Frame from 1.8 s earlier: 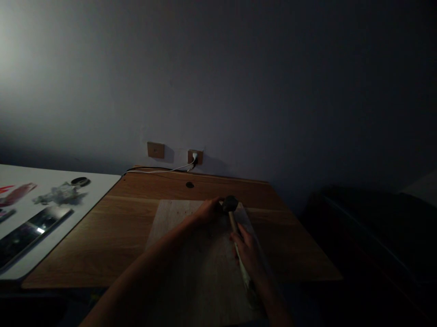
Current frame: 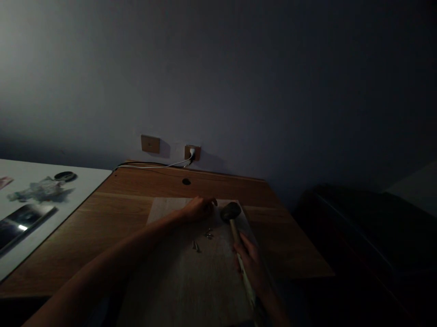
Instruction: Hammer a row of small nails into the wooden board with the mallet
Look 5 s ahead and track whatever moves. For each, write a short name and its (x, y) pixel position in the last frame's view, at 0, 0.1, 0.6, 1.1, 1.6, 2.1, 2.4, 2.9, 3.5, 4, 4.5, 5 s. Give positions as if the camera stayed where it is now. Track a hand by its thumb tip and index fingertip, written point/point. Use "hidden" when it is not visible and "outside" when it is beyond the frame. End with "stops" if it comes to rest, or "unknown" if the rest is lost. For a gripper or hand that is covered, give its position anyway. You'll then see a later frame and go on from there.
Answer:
rubber mallet with pale handle: (237, 239) (234, 236) (228, 228) (233, 239) (234, 239) (234, 241) (233, 240) (221, 229) (218, 228) (217, 229) (229, 240) (228, 240)
small metal nail: hidden hidden hidden hidden hidden (210, 230) (210, 230) (210, 230) (210, 230) (210, 230) (211, 225) (198, 208)
left hand: (208, 211)/(215, 208) (208, 211)/(217, 204) (209, 212)/(216, 200) (206, 234)/(210, 230) (208, 231)/(207, 233) (199, 209)/(204, 209) (199, 210)/(203, 211) (200, 211)/(206, 203) (203, 212)/(207, 201) (201, 212)/(207, 199) (205, 230)/(210, 224) (192, 212)/(198, 214)
right hand: (233, 240)/(230, 235) (230, 238)/(228, 232) (223, 230)/(221, 223) (229, 241)/(229, 233) (230, 240)/(228, 233) (230, 242)/(228, 238) (229, 241)/(227, 238) (217, 232)/(215, 223) (212, 230)/(211, 221) (211, 232)/(212, 222) (224, 243)/(224, 233) (224, 242)/(222, 237)

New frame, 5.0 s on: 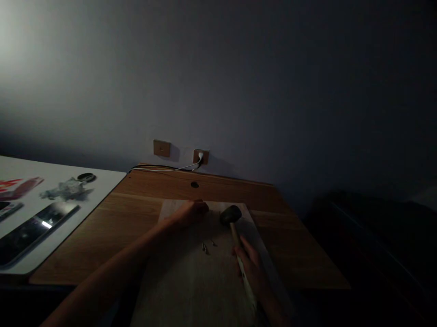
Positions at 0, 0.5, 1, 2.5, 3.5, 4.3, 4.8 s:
rubber mallet with pale handle: (237, 243) (237, 242) (219, 229) (234, 244) (211, 229) (219, 234) (224, 243)
small metal nail: (213, 243) (213, 243) (213, 243) (198, 209) (195, 206) (200, 210) (204, 213)
left hand: (201, 214)/(207, 216) (198, 214)/(204, 214) (198, 213)/(205, 203) (192, 212)/(198, 213) (192, 213)/(198, 202) (192, 217)/(197, 209) (202, 250)/(208, 251)
right hand: (233, 244)/(231, 240) (232, 243)/(230, 239) (215, 232)/(214, 221) (231, 247)/(229, 239) (207, 233)/(205, 221) (214, 238)/(214, 226) (222, 246)/(222, 236)

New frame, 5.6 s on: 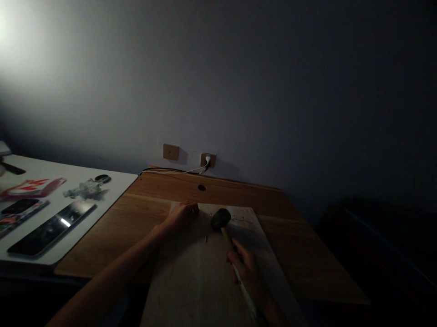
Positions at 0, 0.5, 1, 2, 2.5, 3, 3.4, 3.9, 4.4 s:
rubber mallet with pale handle: (230, 245) (212, 230) (213, 231) (226, 249) (222, 246) (204, 230) (211, 240) (224, 257) hidden
small metal nail: (197, 211) (196, 206) (196, 207) (209, 215) stops
small metal nail: (206, 239) (206, 239) (206, 239) (188, 213) (191, 213) (186, 207) (195, 210) (205, 214) (205, 214)
left hand: (193, 214)/(197, 215) (193, 215)/(200, 200) (192, 215)/(200, 202) (187, 213)/(186, 220) (189, 215)/(193, 215) (188, 215)/(192, 201) (187, 216)/(194, 203) (188, 216)/(193, 206) (185, 209)/(187, 203)
right hand: (227, 248)/(226, 238) (208, 234)/(204, 225) (210, 236)/(207, 224) (224, 252)/(221, 241) (219, 249)/(217, 237) (200, 233)/(196, 226) (210, 238)/(211, 223) (218, 251)/(211, 253) unknown

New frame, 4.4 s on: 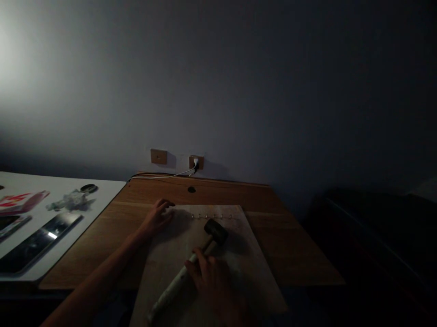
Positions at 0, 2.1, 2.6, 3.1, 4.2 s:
rubber mallet with pale handle: hidden (244, 239) (244, 239) (195, 245) (219, 247)
light wooden board: (207, 257) (246, 237) (207, 246) (205, 251) (205, 251)
left hand: (172, 214)/(175, 208) (209, 244)/(215, 240) (166, 244)/(172, 242) (182, 204)/(183, 203) (181, 204)/(180, 201)

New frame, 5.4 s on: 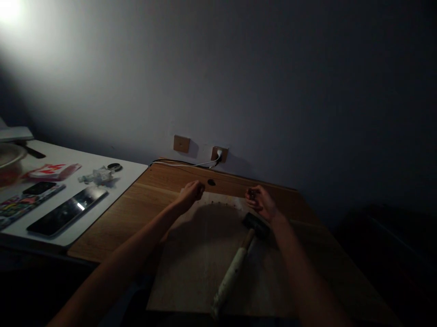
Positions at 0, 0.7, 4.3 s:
left hand: (203, 185)/(202, 190) (211, 204)/(213, 204) (213, 190)/(211, 197)
right hand: (250, 188)/(244, 196) (235, 191)/(237, 197) (220, 192)/(218, 189)

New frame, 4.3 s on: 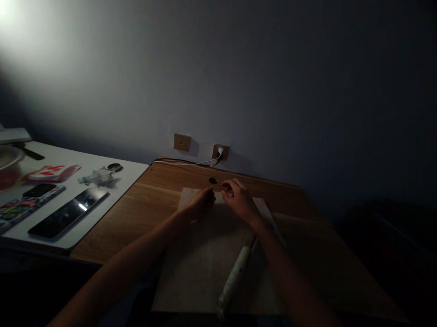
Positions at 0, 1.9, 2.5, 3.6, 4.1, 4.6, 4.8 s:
rubber mallet with pale handle: (247, 249) (247, 249) (247, 249) (247, 249) (256, 255) (274, 247) (280, 244)
light wooden board: (226, 246) (176, 218) (181, 220) (225, 243) stops
left hand: (216, 188)/(213, 196) (115, 216)/(115, 207) (130, 221)/(132, 211) (181, 246)/(188, 241) (227, 252)/(236, 227) (238, 251)/(251, 236) (221, 239)/(228, 231)
right hand: (223, 191)/(220, 187) (220, 245)/(219, 229) (225, 248)/(220, 240) (272, 262)/(264, 251) (240, 259)/(237, 261) (273, 259)/(277, 239) (274, 257)/(270, 246)

